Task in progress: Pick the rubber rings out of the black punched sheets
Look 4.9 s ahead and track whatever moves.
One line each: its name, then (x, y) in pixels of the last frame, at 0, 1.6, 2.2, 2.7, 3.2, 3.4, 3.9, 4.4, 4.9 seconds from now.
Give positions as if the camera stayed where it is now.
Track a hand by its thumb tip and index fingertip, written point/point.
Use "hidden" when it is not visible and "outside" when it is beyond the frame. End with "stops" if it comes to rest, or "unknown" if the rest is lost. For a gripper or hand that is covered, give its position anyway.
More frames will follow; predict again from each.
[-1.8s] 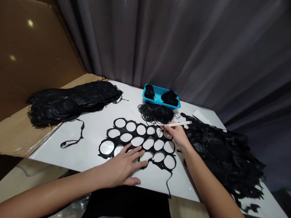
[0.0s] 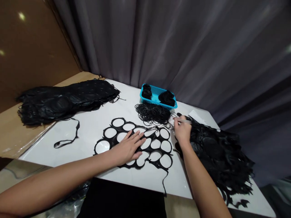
white flat picking tool: (183, 121) (153, 130) (158, 111) (141, 126) (137, 138) (140, 132) (183, 104) (164, 107) (132, 124)
black rubber sheet with open holes: (135, 144) (141, 145) (142, 144) (142, 145) (142, 145) (142, 146) (143, 145) (141, 144) (138, 146)
left hand: (141, 153)/(146, 140) (140, 159)/(139, 139) (137, 157)/(137, 138) (130, 151)/(129, 137) (131, 152)/(130, 137) (130, 152)/(130, 137) (129, 152)/(130, 137) (124, 148)/(124, 135) (122, 147)/(122, 137)
right hand: (173, 121)/(175, 125) (143, 133)/(145, 136) (149, 115)/(153, 117) (132, 130)/(136, 132) (132, 135)/(132, 137) (138, 125)/(139, 129) (172, 102)/(174, 105) (154, 108)/(156, 107) (121, 129)/(125, 129)

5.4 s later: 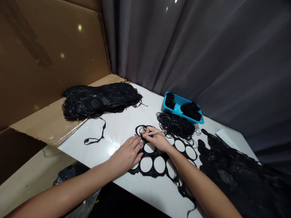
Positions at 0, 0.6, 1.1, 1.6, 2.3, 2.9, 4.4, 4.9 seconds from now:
white flat picking tool: (154, 133) (154, 135) (195, 117) (188, 135) (176, 166) (173, 167) (164, 162) (213, 142)
black rubber sheet with open holes: (160, 156) (160, 156) (162, 155) (160, 149) (164, 149) (163, 148) (163, 150) (163, 152)
bunch of black rubber rings: hidden hidden hidden hidden (162, 157) hidden (165, 148) (195, 138)
left hand: (143, 153)/(144, 143) (142, 153)/(144, 142) (142, 141)/(142, 136) (142, 116)/(145, 116) (147, 174)/(155, 165) (145, 172)/(153, 165) (153, 164)/(157, 154) (156, 164)/(157, 156)
right hand: (144, 135)/(146, 136) (143, 137)/(145, 139) (181, 114)/(184, 117) (195, 148)/(196, 147) (162, 164)/(166, 169) (175, 155)/(170, 155) (160, 156)/(159, 159) (196, 135)/(200, 140)

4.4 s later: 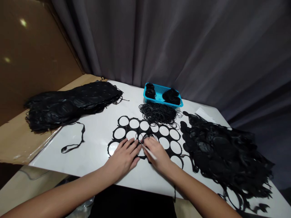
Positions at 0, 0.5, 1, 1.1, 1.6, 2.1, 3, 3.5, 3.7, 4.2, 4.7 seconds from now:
white flat picking tool: (149, 151) (189, 122) (202, 127) (203, 126) (200, 127) (196, 129) (159, 158) (180, 136) (168, 158) (170, 162) (166, 169)
black rubber sheet with open holes: (146, 140) (146, 142) (147, 140) (148, 139) (158, 143) (162, 146) (162, 147) (162, 149) stops
bunch of black rubber rings: (148, 138) (174, 123) (187, 123) (189, 122) (200, 121) (182, 128) (153, 144) (165, 133) (156, 152) (158, 154) (158, 156)
left hand: (139, 156)/(142, 146) (141, 155)/(142, 147) (165, 151)/(177, 146) (169, 147)/(177, 147) (197, 161)/(203, 157) (149, 162)/(146, 162) (145, 167)/(149, 158) (143, 159)/(147, 150) (141, 163)/(146, 157) (142, 177)/(147, 168) (142, 176)/(146, 169)
right hand: (144, 147)/(144, 150) (174, 119)/(179, 123) (191, 123)/(190, 118) (193, 123)/(190, 117) (206, 121)/(207, 117) (183, 124)/(186, 124) (152, 152)/(150, 154) (166, 135)/(170, 140) (156, 157)/(159, 161) (154, 162)/(157, 165) (153, 167)/(155, 171)

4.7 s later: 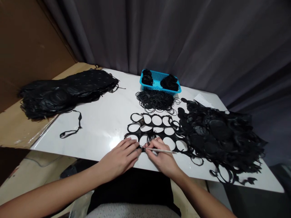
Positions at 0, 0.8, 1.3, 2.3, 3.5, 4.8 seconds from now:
white flat picking tool: (160, 150) (182, 117) (171, 118) (151, 121) (157, 118) (179, 107)
bunch of black rubber rings: (152, 139) (170, 116) (165, 118) (124, 114) (122, 110) (158, 96)
left hand: (137, 157)/(142, 151) (137, 147)/(142, 145) (136, 109)/(136, 111) (131, 138)/(134, 136) (126, 142)/(131, 139) (126, 153)/(132, 148)
right hand: (147, 149)/(149, 152) (166, 120)/(173, 123) (165, 117)/(168, 118) (138, 125)/(143, 126) (144, 121)/(151, 123) (162, 104)/(166, 108)

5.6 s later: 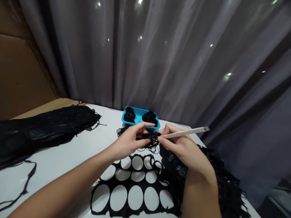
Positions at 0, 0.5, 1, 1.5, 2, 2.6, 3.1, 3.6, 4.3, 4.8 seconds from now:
white flat picking tool: (184, 133) (189, 126) (193, 128) (198, 157) (166, 138) (163, 113) (160, 137) (164, 174) (169, 170) (252, 165)
black rubber sheet with open holes: (134, 183) (134, 183) (134, 183) (134, 183) (134, 183) (134, 183) (134, 183) (133, 181) (135, 182) (193, 184)
bunch of black rubber rings: (151, 137) (152, 134) (153, 134) (150, 145) (144, 156) (150, 119) stops
left hand: (152, 140)/(156, 126) (147, 130)/(146, 122) (145, 125)/(148, 123) (134, 115)/(151, 123) (148, 138)/(151, 136) (115, 110)/(119, 105) (114, 110)/(117, 107) (116, 113)/(115, 108) unknown
right hand: (159, 138)/(167, 142) (166, 131)/(172, 134) (165, 132)/(170, 136) (164, 154)/(161, 157) (154, 152)/(157, 152) (154, 117)/(155, 117) (150, 146)/(148, 141) (154, 179)/(155, 180) (159, 179)/(158, 171) (213, 152)/(215, 155)

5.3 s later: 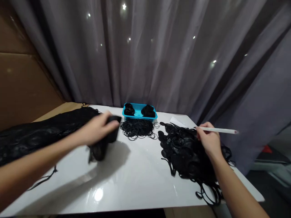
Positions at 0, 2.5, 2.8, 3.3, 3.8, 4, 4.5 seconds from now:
white flat picking tool: (217, 130) (184, 174) (166, 140) (162, 142) (162, 143) (162, 144) (175, 134)
right hand: (198, 127)/(201, 130) (166, 161)/(169, 165) (153, 141)/(153, 144) (153, 146)/(154, 148) (154, 147)/(155, 148) (154, 147)/(156, 149) (170, 134)/(170, 136)

